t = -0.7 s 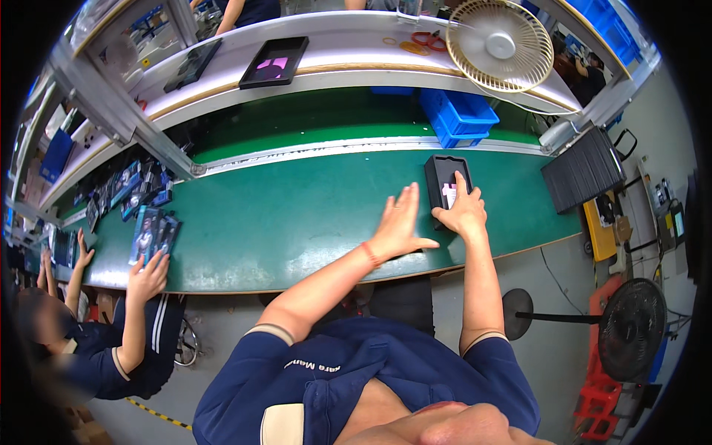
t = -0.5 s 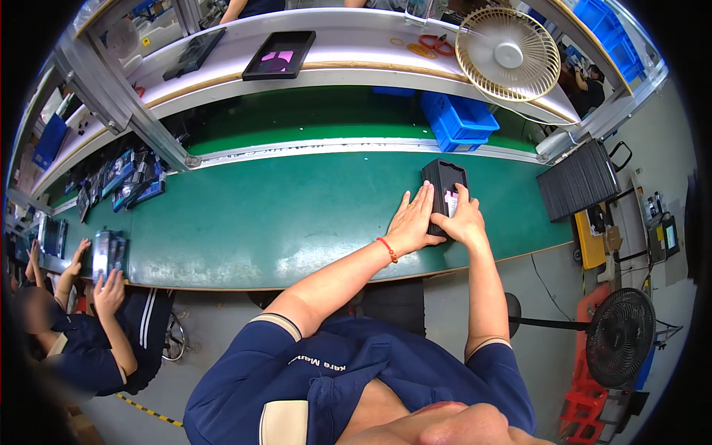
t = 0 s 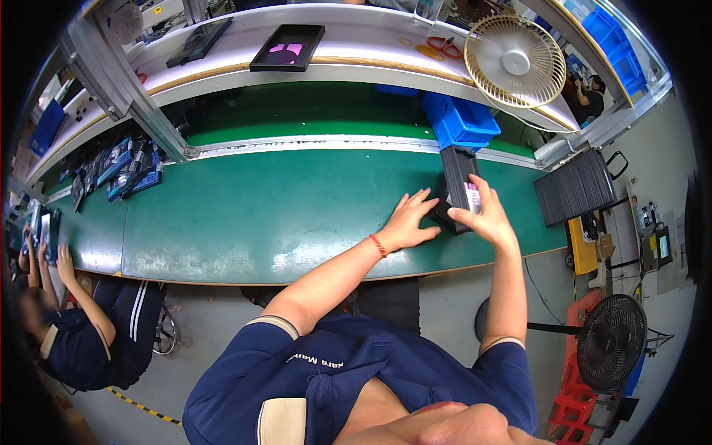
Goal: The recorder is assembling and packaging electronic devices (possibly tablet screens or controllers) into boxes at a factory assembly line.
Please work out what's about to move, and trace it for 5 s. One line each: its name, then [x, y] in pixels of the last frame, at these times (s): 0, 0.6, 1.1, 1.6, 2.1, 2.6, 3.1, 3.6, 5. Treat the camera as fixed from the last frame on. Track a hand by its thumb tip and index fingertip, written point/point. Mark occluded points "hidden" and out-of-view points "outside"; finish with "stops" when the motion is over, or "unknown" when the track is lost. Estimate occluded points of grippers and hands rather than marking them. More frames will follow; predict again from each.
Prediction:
black tray with white label: [464, 187] [357, 210] [381, 201] [391, 203] [391, 203] [391, 203] [391, 203] [381, 199] [321, 197]
black tray with white label: hidden hidden hidden [272, 226] [249, 228] [265, 209] stops
black tray with white label: hidden hidden hidden hidden hidden [237, 232] [237, 222] [246, 218] [239, 223]
black tray with white label: [444, 209] [444, 209] [444, 209] [444, 209] [444, 209] [444, 209] [444, 209] [444, 209] [480, 206]
left hand: [437, 228]/[432, 195] [341, 203]/[336, 213] [306, 199]/[310, 208] [274, 203]/[280, 212] [257, 212]/[263, 218] [238, 220]/[241, 224] [184, 214]/[186, 220] [275, 236]/[245, 212] [416, 198]/[410, 207]
right hand: [451, 215]/[472, 177] [345, 213]/[362, 221] [359, 204]/[384, 211] [316, 186]/[331, 202] [263, 204]/[279, 214] [237, 221]/[257, 226] [227, 215]/[245, 215] [392, 201]/[402, 200] [468, 214]/[479, 227]

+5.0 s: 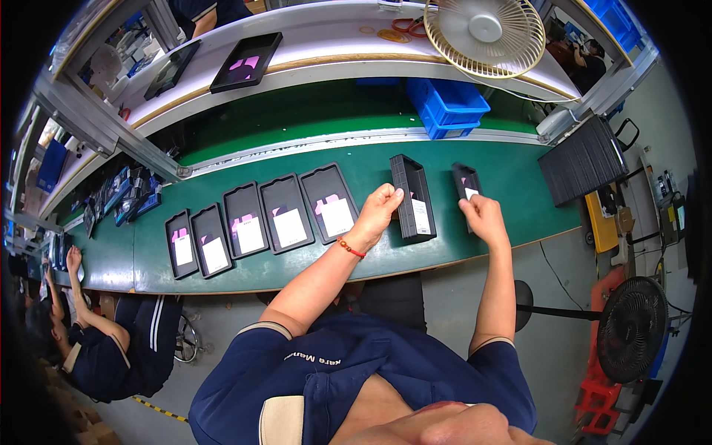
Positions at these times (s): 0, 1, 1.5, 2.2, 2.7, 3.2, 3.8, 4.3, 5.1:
black tray with white label: [467, 191] [480, 199] [480, 199] [480, 199] [480, 199] [498, 184] stops
black tray with white label: [415, 199] [470, 191] stops
black tray with white label: hidden [394, 195] [405, 193] [431, 193] stops
black tray with white label: hidden hidden [368, 198] [377, 195] [411, 201] [393, 197] stops
black tray with white label: hidden hidden hidden [357, 203] [361, 206] [353, 199] [342, 205] stops
left hand: [400, 191]/[395, 201] [380, 192]/[380, 203] [352, 190]/[355, 201] [338, 194]/[342, 203] [360, 221]/[350, 203] [357, 222]/[347, 200] [267, 387]/[290, 370] [208, 392]/[238, 359] [207, 394]/[231, 349]
right hand: [459, 201]/[474, 213] [383, 190]/[391, 201] [396, 185]/[407, 198] [374, 182]/[380, 198] [426, 190]/[443, 200] [502, 193]/[513, 190] [524, 200]/[527, 204] stops

